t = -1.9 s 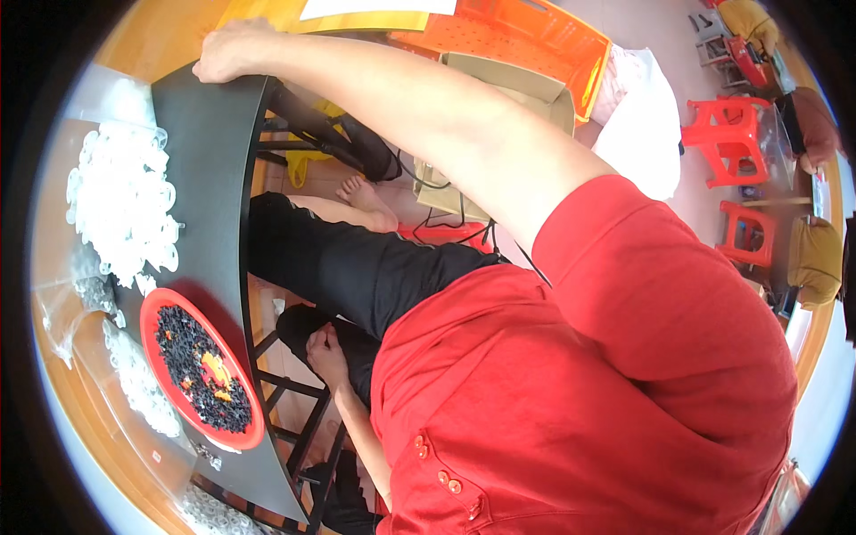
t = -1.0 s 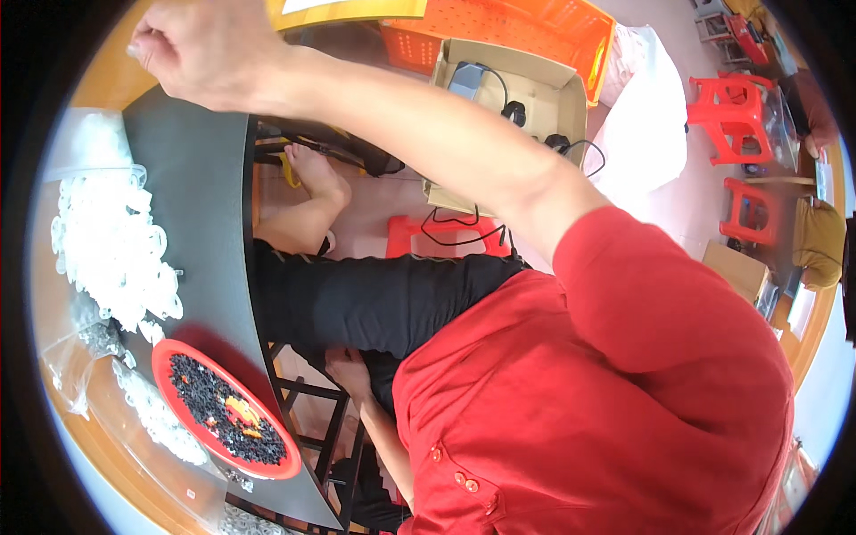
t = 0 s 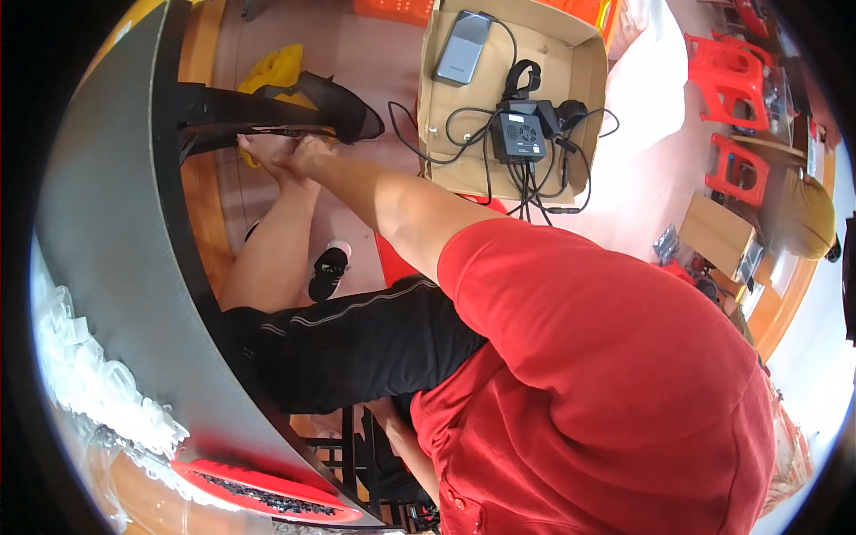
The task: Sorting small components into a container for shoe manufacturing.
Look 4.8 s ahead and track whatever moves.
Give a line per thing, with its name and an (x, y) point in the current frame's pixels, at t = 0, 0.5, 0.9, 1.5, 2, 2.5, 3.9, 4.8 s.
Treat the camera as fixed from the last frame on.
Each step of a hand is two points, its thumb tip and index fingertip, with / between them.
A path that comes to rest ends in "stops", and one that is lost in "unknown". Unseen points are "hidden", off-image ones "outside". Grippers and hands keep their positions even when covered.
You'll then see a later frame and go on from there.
right hand: (267, 148)/(299, 134) (262, 160)/(291, 141) (260, 168)/(288, 145) (269, 178)/(294, 148) (272, 182)/(305, 156) (268, 208)/(291, 216) (341, 253)/(346, 249) (369, 119)/(354, 129)

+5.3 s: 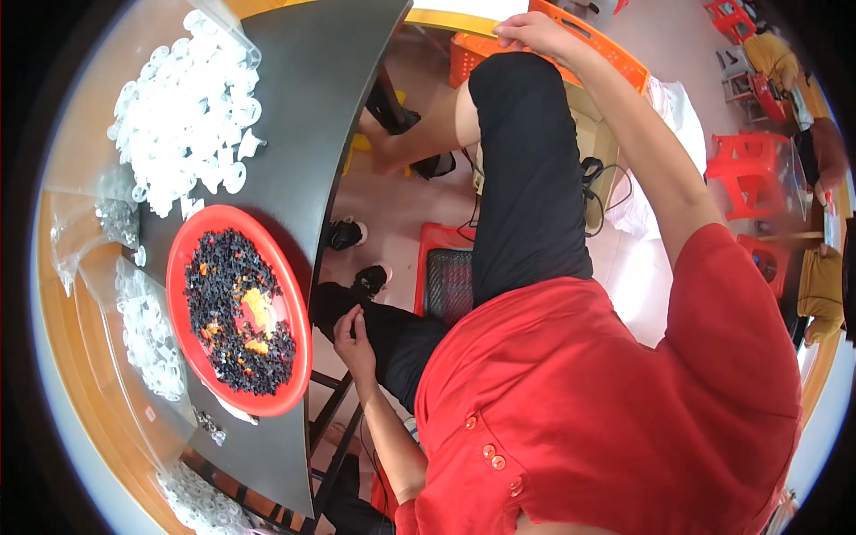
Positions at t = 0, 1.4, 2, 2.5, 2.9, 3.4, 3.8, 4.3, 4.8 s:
left hand: (358, 316)/(356, 307) (371, 343)/(362, 333) (298, 307)/(279, 305) (326, 330)/(292, 306) (333, 297)/(301, 309) (325, 223)/(292, 215) (324, 229)/(303, 196) (348, 241)/(342, 215) (381, 381)/(375, 369)
right hand: (494, 30)/(494, 36) (428, 167)/(417, 129) unknown

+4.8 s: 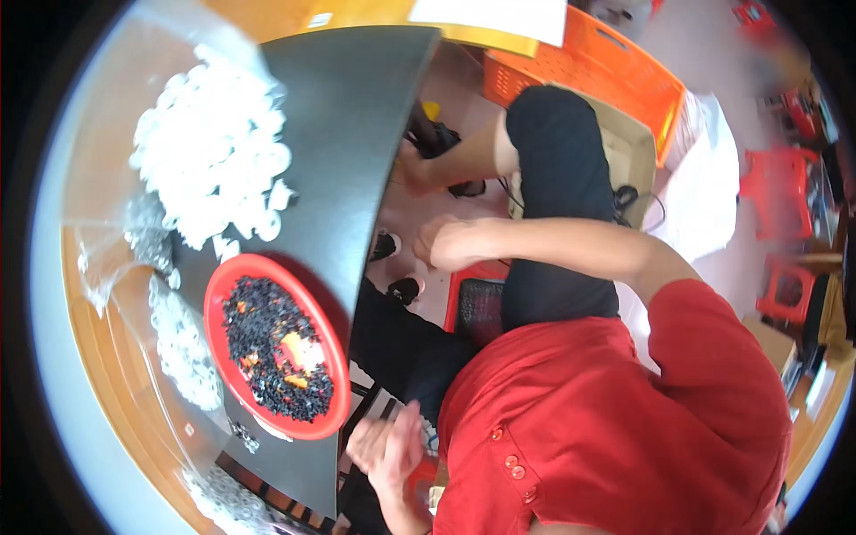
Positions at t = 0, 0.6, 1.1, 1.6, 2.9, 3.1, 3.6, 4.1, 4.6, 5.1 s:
white round plastic piece: (281, 195) (292, 195) (270, 335) (249, 394) (239, 381) (249, 397) (261, 407) (275, 348) stops
small dark metal clip: hidden hidden hidden hidden (209, 418) (212, 410) (221, 392) (229, 374) (243, 371) (244, 370)
left hand: (408, 417)/(403, 407) (270, 432)/(254, 414) (263, 372)/(244, 338) (240, 422)/(227, 393) (215, 408)/(204, 372) (226, 426)/(211, 390) (240, 433)/(238, 410) (245, 392)/(234, 353) (246, 380)/(238, 353) (247, 382)/(237, 353)
right hand: (427, 269)/(426, 261) (284, 221)/(271, 197) (269, 367)/(218, 349) (264, 303)/(255, 290) (215, 423)/(210, 394) (230, 449)/(224, 419) (250, 450)/(235, 419) (232, 369)/(243, 349) (255, 362)/(248, 360) (260, 362)/(248, 362)

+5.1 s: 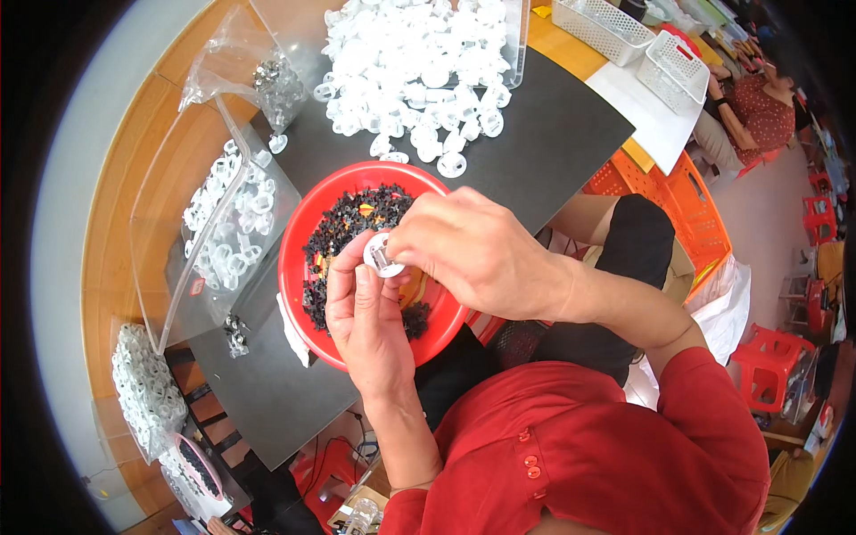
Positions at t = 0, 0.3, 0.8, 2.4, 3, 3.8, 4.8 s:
white round plastic piece: (384, 254) (381, 251) (369, 260) (311, 293) (330, 279) (356, 259) (353, 250)
small dark metal clip: hidden hidden hidden hidden (362, 282) (355, 256) (353, 253)
left hand: (360, 268)/(363, 236) (363, 261)/(360, 228) (362, 268)/(351, 237) (299, 297)/(300, 274) (352, 284)/(357, 276) (333, 267)/(343, 235) (335, 267)/(340, 233)
right hand: (410, 257)/(400, 249) (402, 238)/(391, 233) (393, 248)/(386, 243) (393, 290)/(393, 280) (379, 283)/(380, 271) (376, 255)/(376, 244) (372, 272)/(377, 256)

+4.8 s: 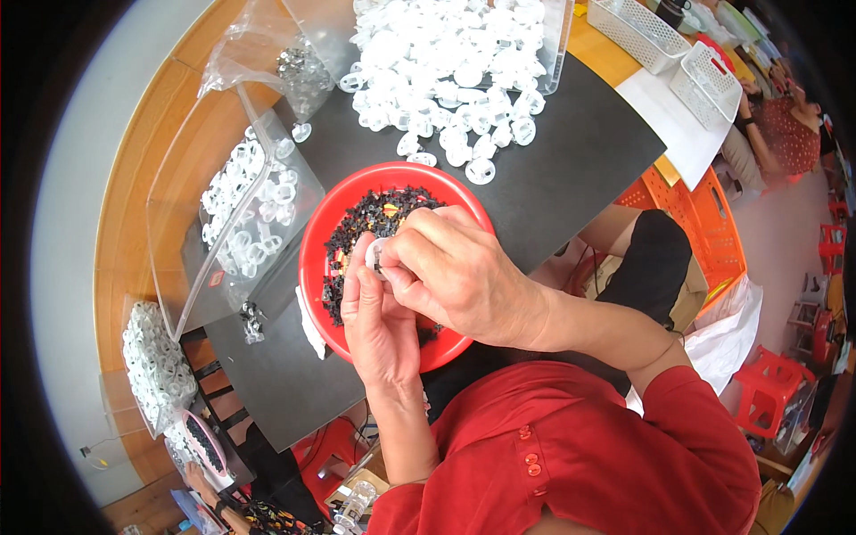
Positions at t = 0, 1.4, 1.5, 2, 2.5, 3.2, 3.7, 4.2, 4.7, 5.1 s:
white round plastic piece: (301, 131) (301, 131) (301, 131) (318, 133) (337, 202) (370, 253) (360, 268) (291, 304) (281, 316) (294, 315)
left hand: (359, 271)/(365, 234) (311, 301)/(319, 274) (336, 325)/(335, 312) (363, 356)/(351, 340) (344, 274)/(320, 241) (359, 274)/(346, 257) (363, 286)/(340, 241) (296, 321)/(272, 288) (262, 340)/(261, 304) (277, 329)/(277, 303)
right hand: (396, 280)/(403, 266) (429, 133)/(431, 126) (388, 125)/(384, 117) (321, 132)/(314, 125) (351, 192)/(340, 202) (385, 240)/(373, 234) (384, 233)/(377, 221) (416, 285)/(409, 279) (393, 247)/(395, 241) (385, 231)/(386, 229)

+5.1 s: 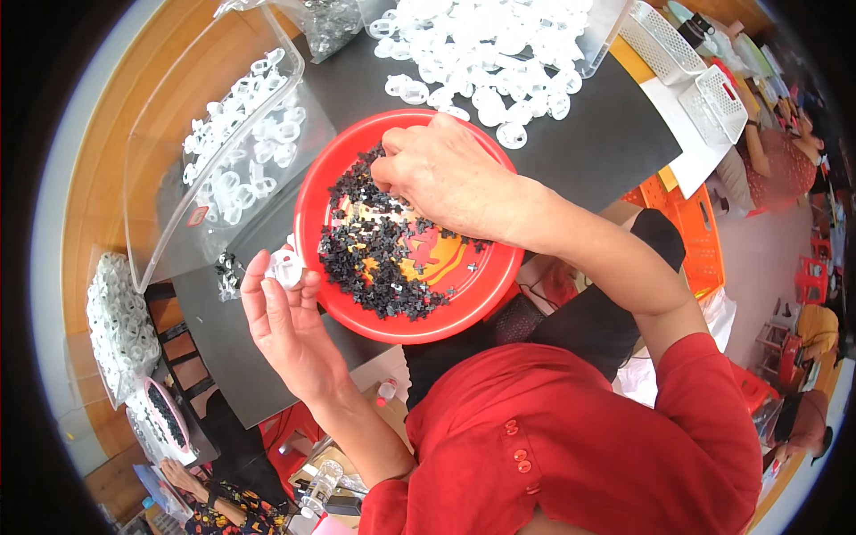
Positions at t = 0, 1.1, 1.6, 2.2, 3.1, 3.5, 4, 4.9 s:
white round plastic piece: (285, 267) (378, 237) (406, 248) (401, 229) (390, 239) (401, 239) (403, 241) (396, 223)
small dark metal clip: hidden (388, 219) (383, 218) (383, 225) (385, 236) (395, 234) (397, 237) hidden
left hand: (263, 283)/(265, 252) (388, 230)/(381, 212) (386, 238)/(380, 227) (411, 251)/(368, 204) (379, 245)/(366, 207) (391, 243)/(377, 209) (392, 249)/(374, 209) (392, 250)/(362, 208)
right hand: (399, 183)/(400, 182) (407, 215)/(401, 222) (400, 214)/(408, 206) (423, 233)/(428, 226) (410, 225)/(408, 216) (417, 224)/(411, 216) (418, 221)/(412, 216) (403, 234)/(413, 221)

